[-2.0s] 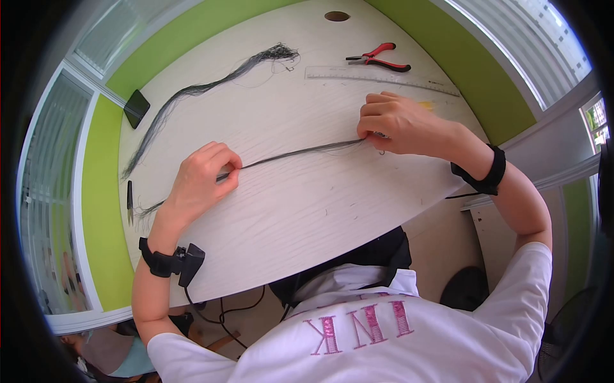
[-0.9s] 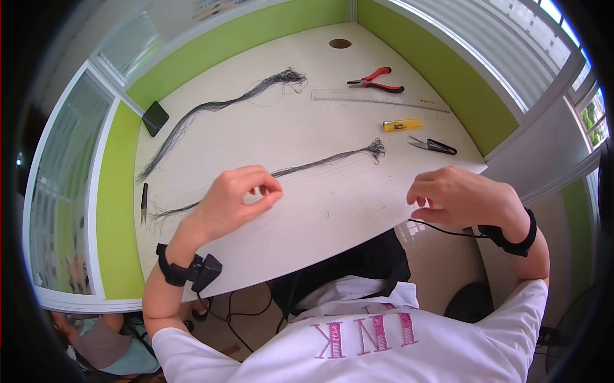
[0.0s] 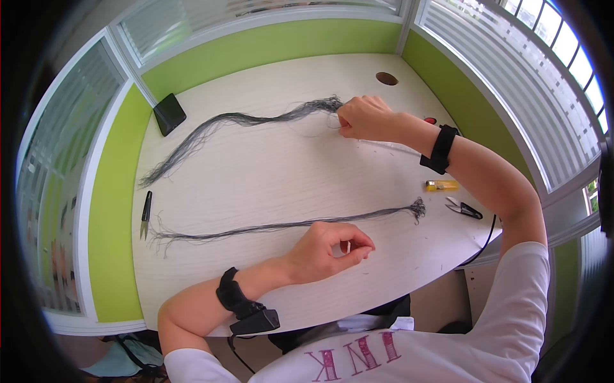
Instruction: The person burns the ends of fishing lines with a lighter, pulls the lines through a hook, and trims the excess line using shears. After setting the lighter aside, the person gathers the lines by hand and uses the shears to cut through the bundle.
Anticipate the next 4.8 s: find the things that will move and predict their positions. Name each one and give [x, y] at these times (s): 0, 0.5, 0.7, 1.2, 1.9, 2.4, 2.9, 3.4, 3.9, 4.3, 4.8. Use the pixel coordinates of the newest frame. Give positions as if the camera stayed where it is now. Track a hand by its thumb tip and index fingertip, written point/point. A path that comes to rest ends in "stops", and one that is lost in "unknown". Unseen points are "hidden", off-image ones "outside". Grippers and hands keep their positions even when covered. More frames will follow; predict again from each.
fishing hook with thin black line: [340, 129] [363, 134] [388, 192] [395, 262] [388, 258] [380, 251] stops
left hand: [368, 253]/[370, 249] [353, 228]/[357, 226] [349, 208]/[356, 192] [376, 263]/[383, 258] [376, 263]/[377, 260] [369, 258]/[369, 256] [368, 262]/[366, 260] [372, 257]/[376, 241] [372, 251]/[366, 247] [372, 257]/[371, 250] [369, 256]/[371, 246]
right hand: [350, 127]/[352, 128] [371, 135]/[375, 131] [397, 190]/[398, 193] [403, 260]/[398, 261] [392, 258]/[388, 249] [382, 254]/[385, 242] [379, 258]/[383, 251] [383, 257]/[381, 255] [383, 255]/[381, 252] [383, 254]/[381, 251] [384, 256]/[386, 251]

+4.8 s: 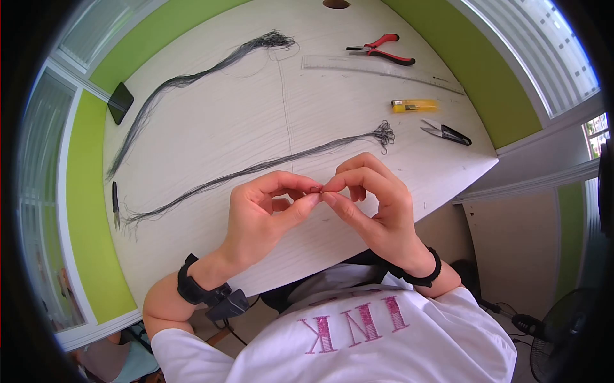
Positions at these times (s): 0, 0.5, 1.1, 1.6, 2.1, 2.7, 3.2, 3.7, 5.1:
fishing hook with thin black line: [320, 192] [321, 188] [321, 196] [313, 192] [313, 192] [318, 196] [311, 203] [311, 200] [316, 199]
black thread shears: [448, 132] [447, 134] [362, 196] [338, 199] [331, 199] [328, 203] [324, 212] [325, 213] [331, 216]
left hand: [312, 200]/[317, 187] [308, 190]/[311, 180] [305, 195]/[311, 191] [305, 199]/[304, 194] [305, 201]/[306, 194] [313, 210]/[318, 179] [315, 219]/[319, 198] [311, 215]/[313, 196] [313, 212]/[315, 200]
right hand: [331, 199]/[332, 191] [446, 142]/[455, 123] [343, 210]/[347, 190] [319, 211]/[331, 199] [324, 208]/[328, 211] [333, 201]/[328, 230] [331, 206]/[336, 244] [333, 203]/[336, 243] [340, 202]/[334, 245]

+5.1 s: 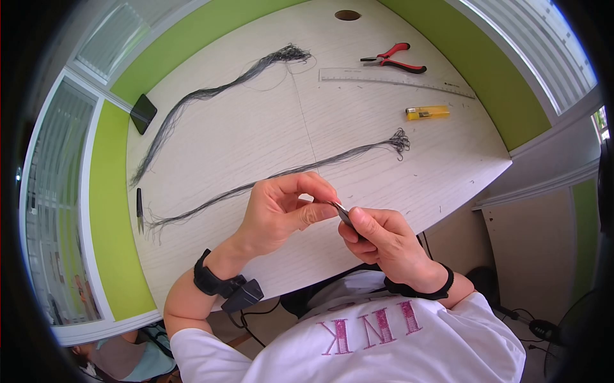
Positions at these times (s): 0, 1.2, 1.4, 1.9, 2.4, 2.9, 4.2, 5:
black thread shears: [347, 217] [346, 224] [346, 224] [345, 224] [344, 224] [345, 225] [348, 226] [381, 217]
right hand: [355, 204]/[350, 246] [351, 208]/[349, 249] [350, 209]/[348, 248] [349, 208]/[349, 248] [348, 205]/[349, 248] [347, 205]/[352, 249] [349, 204]/[357, 250] [380, 205]/[372, 232]

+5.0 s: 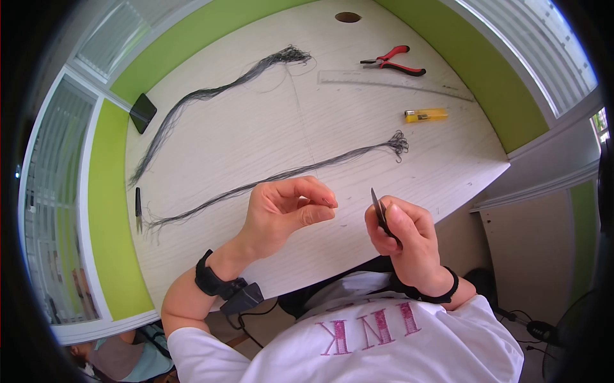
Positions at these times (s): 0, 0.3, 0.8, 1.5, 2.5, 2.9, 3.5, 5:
black thread shears: [383, 218] [426, 183] [463, 156] stops
yellow lighter: [426, 115] [426, 115] [426, 115] [426, 115] [426, 115] [426, 115] [426, 115] [354, 214]
left hand: [327, 218]/[330, 206] [323, 208]/[327, 192] [335, 206]/[329, 153] [338, 217]/[335, 162] [334, 212]/[338, 205] [329, 207]/[335, 197] [325, 204]/[330, 198] [321, 209]/[321, 209]
right hand: [381, 206]/[373, 233] [412, 186]/[424, 173] [430, 165]/[431, 151] [349, 194]/[349, 185] [345, 205]/[348, 199] [352, 204]/[342, 193] [350, 202]/[354, 196] [357, 181]/[361, 226]

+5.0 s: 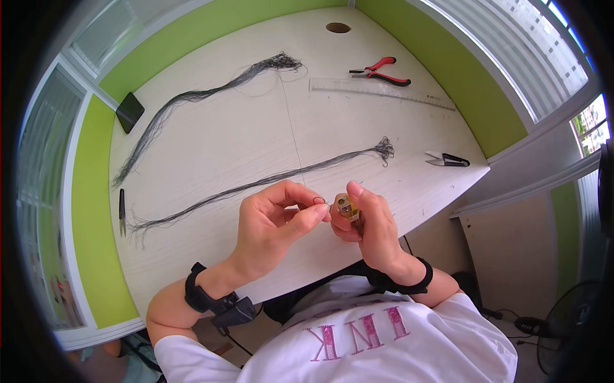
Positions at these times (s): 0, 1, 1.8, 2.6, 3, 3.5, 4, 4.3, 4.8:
fishing hook with thin black line: [320, 201] [324, 197] [324, 197] [329, 192] stops
yellow lighter: [351, 211] [352, 202] [360, 181] [355, 198] [355, 205] [342, 208] [362, 194] [352, 209] [353, 207]
left hand: [318, 207]/[318, 207] [322, 205]/[323, 201] stops
right hand: [352, 180]/[355, 224] [357, 174]/[355, 220] [353, 182]/[340, 207] [341, 200]/[339, 185] [338, 207]/[337, 187] [328, 210]/[336, 192] [344, 199]/[340, 181] [338, 207]/[336, 186] [335, 209]/[340, 193]

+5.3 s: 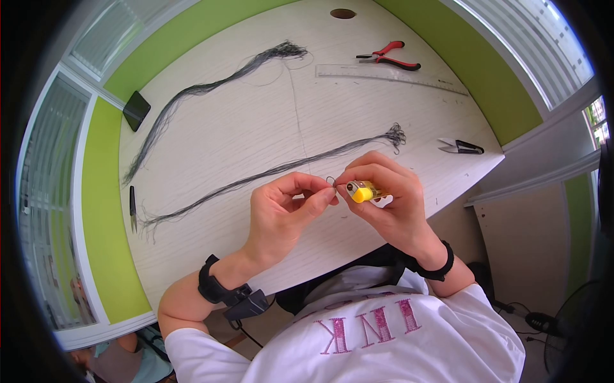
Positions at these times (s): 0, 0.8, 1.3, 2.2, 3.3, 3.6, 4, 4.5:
fishing hook with thin black line: [331, 181] [331, 180] [331, 180] [377, 166] [393, 144] [397, 143] hidden hidden
yellow lighter: [365, 191] [355, 210] [362, 206] [412, 158] [410, 137] [412, 137] [440, 129] [434, 133]
left hand: [327, 194]/[331, 187] [325, 191]/[330, 188] [326, 193]/[330, 188] [327, 193]/[326, 185] [173, 204]/[171, 199] [176, 212]/[172, 200] [187, 128]/[190, 114] [279, 59]/[272, 59]
right hand: [351, 198]/[344, 178] [347, 199]/[348, 184] [346, 197]/[352, 182] [383, 162]/[389, 158] [401, 140]/[410, 138] [404, 139]/[411, 135] [426, 125]/[426, 114] [420, 130]/[420, 121]

